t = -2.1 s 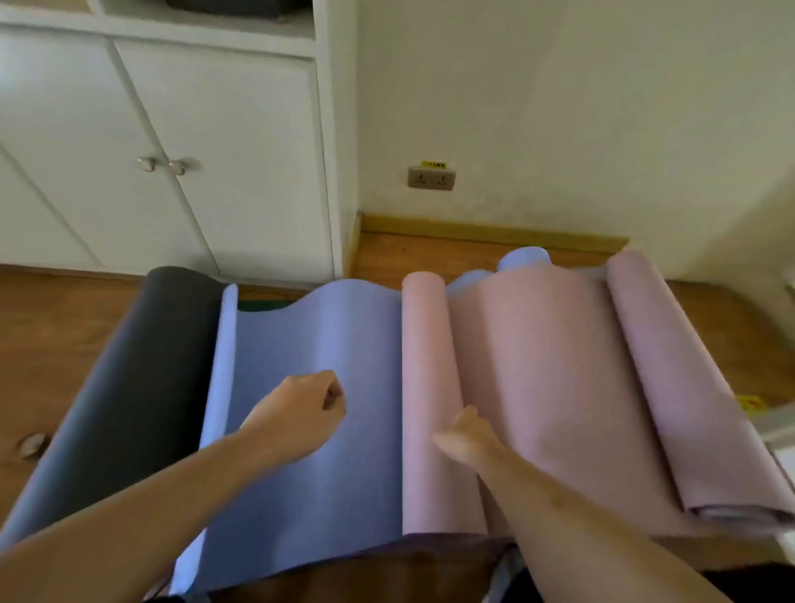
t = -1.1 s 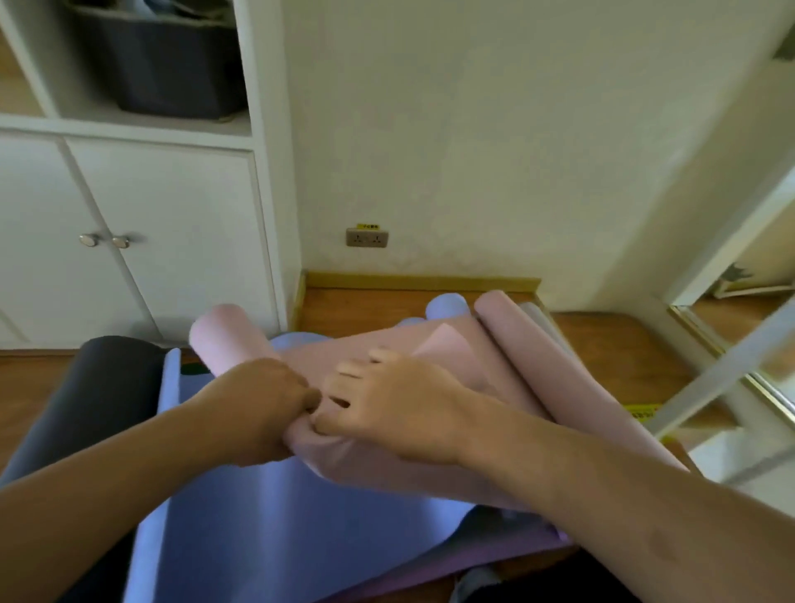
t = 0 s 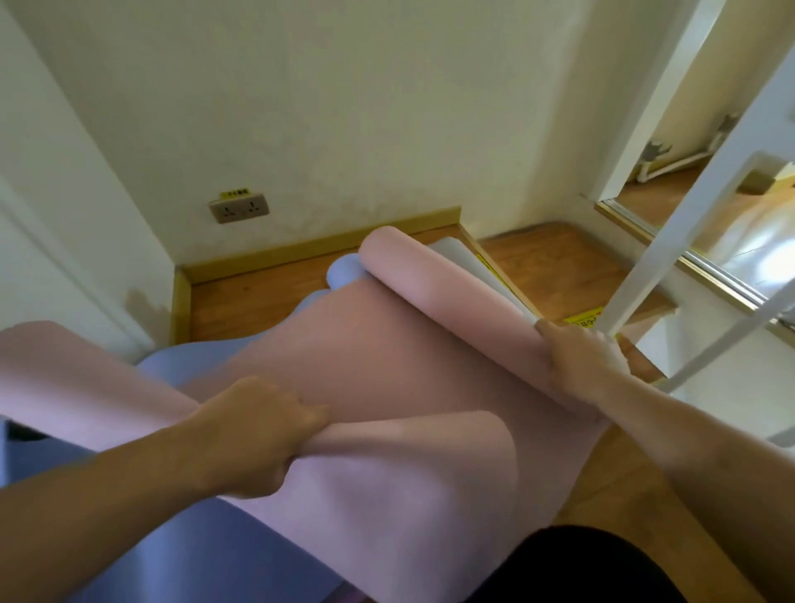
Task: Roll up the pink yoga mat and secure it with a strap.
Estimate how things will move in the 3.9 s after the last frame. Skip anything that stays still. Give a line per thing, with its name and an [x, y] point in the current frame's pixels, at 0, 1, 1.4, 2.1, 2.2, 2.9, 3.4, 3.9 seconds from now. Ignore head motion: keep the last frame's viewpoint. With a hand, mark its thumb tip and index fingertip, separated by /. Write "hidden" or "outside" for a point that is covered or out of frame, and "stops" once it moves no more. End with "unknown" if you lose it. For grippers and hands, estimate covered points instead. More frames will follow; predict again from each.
pink yoga mat: [373, 398] outside outside outside outside outside outside outside
left hand: [302, 442]/[318, 428] outside outside outside outside outside outside outside
right hand: [558, 360]/[544, 338] outside/[25, 529] outside/[84, 559] outside outside [25, 532]/[43, 457] outside/[20, 492] outside/[48, 537]

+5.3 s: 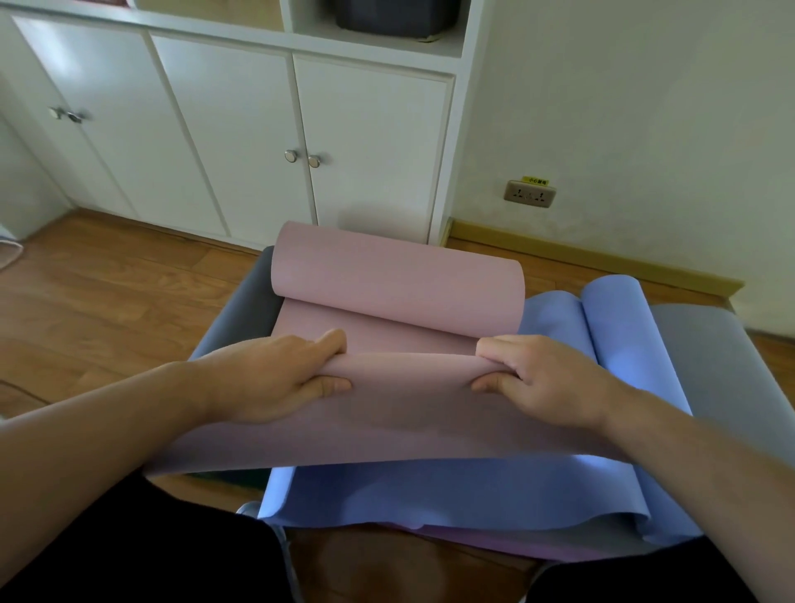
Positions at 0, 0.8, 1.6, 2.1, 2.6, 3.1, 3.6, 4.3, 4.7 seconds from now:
pink yoga mat: [397, 373] [408, 366] [407, 365] [408, 375] [416, 369] [410, 376] [412, 371] [412, 379] [418, 381]
left hand: [346, 382]/[326, 367] [370, 392]/[340, 369] [376, 373]/[346, 356] [376, 411]/[352, 372] [384, 389]/[360, 367] [382, 414]/[362, 370] [390, 395]/[368, 371] [392, 412]/[371, 391] [395, 422]/[381, 377]
right hand: [472, 381]/[498, 382] [473, 381]/[487, 370] [466, 369]/[477, 362] [455, 408]/[479, 368] [461, 390]/[466, 365] [450, 414]/[472, 372] [459, 396]/[456, 365] [446, 415]/[463, 383] [451, 420]/[473, 391]

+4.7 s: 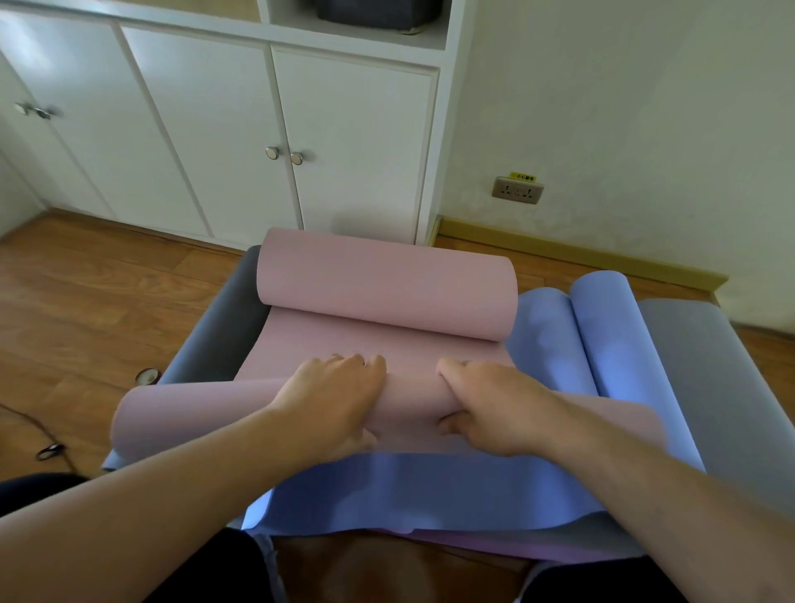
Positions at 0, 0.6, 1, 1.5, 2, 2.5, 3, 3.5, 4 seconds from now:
left hand: [381, 428]/[365, 382] [379, 412]/[374, 388] [386, 399]/[385, 368] [382, 394]/[377, 369] [388, 392]/[381, 365] [384, 398]/[380, 366] stops
right hand: [439, 425]/[461, 394] [445, 432]/[444, 381] [469, 411]/[466, 381] [460, 405]/[458, 377] [451, 406]/[453, 374] [450, 411]/[453, 372] [441, 414]/[447, 368] [442, 417]/[450, 367] [444, 424]/[452, 373]

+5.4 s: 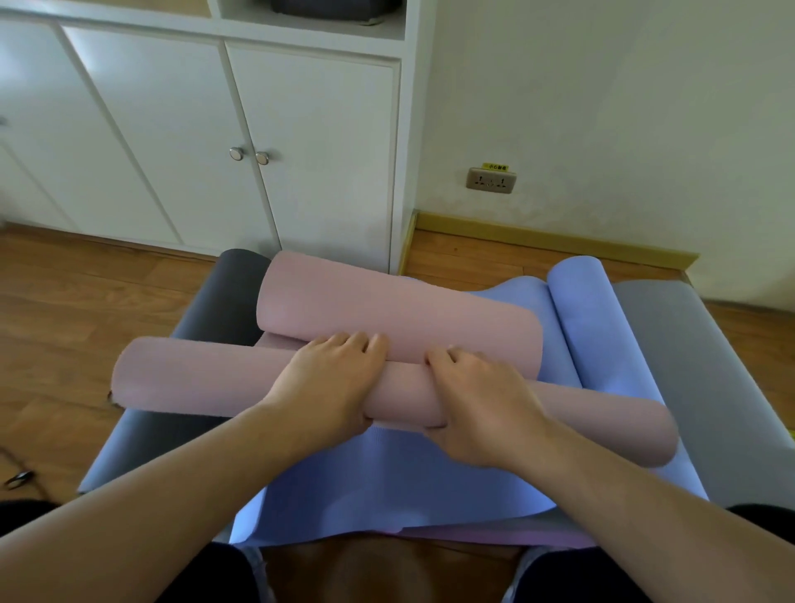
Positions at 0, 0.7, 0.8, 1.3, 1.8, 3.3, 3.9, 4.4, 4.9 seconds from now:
pink yoga mat: [401, 385] [405, 388] [410, 383] [411, 388] [411, 395] stops
left hand: [363, 414]/[368, 366] [381, 403]/[379, 359] [383, 406]/[384, 362] [387, 416]/[393, 363] [393, 428]/[395, 370] [398, 417]/[395, 355] [397, 422]/[400, 356] [395, 432]/[396, 362] [406, 432]/[408, 357]
right hand: [423, 422]/[434, 373] [433, 425]/[437, 378] [441, 416]/[443, 375] [441, 420]/[444, 380] [444, 430]/[446, 385] [440, 427]/[442, 371] stops

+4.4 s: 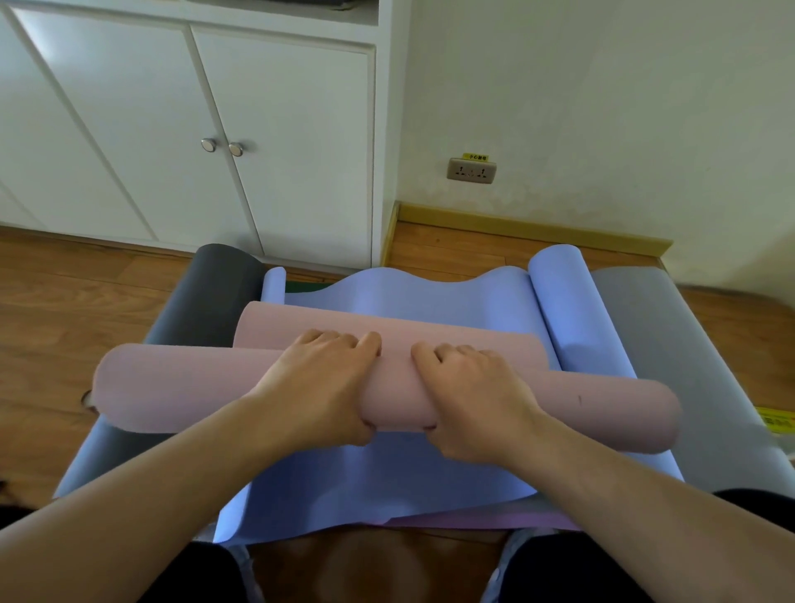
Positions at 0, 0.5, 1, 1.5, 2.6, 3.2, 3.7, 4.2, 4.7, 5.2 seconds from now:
left hand: [376, 424]/[376, 354] [387, 423]/[388, 349] [390, 424]/[387, 349] [378, 416]/[378, 352] [377, 416]/[378, 350] [366, 429]/[373, 349] [369, 423]/[373, 343] [374, 419]/[378, 342] [379, 416]/[379, 339] [384, 407]/[380, 337]

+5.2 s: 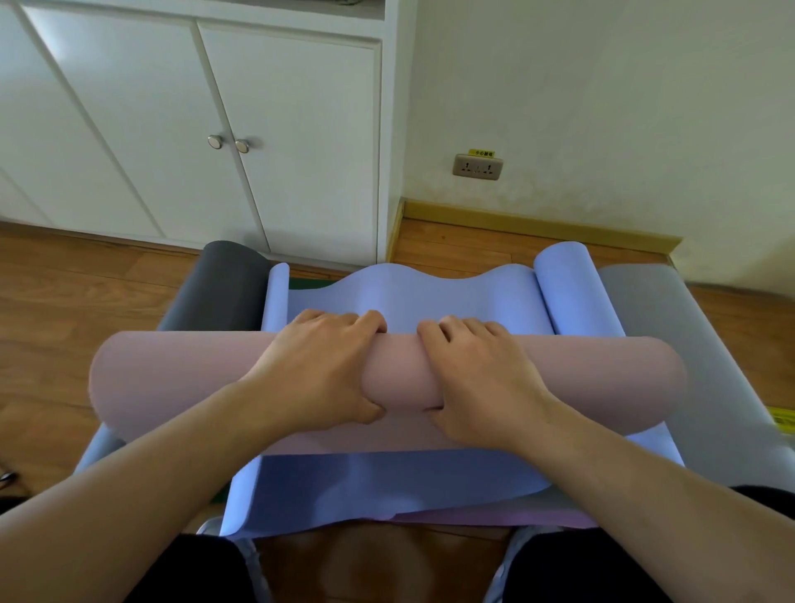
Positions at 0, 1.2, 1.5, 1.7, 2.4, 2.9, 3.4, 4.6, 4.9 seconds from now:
left hand: [390, 402]/[386, 333] [379, 407]/[376, 332] [384, 398]/[377, 332] [378, 404]/[379, 322] [379, 389]/[377, 322] [381, 395]/[381, 319] [380, 397]/[377, 325] [386, 412]/[382, 332] [380, 406]/[379, 334]
right hand: [435, 405]/[431, 351] [434, 405]/[426, 348] [436, 413]/[427, 343] [438, 402]/[431, 344] [427, 421]/[423, 322] [422, 423]/[418, 322] [418, 428]/[416, 317] [422, 415]/[419, 336] [410, 426]/[413, 325]

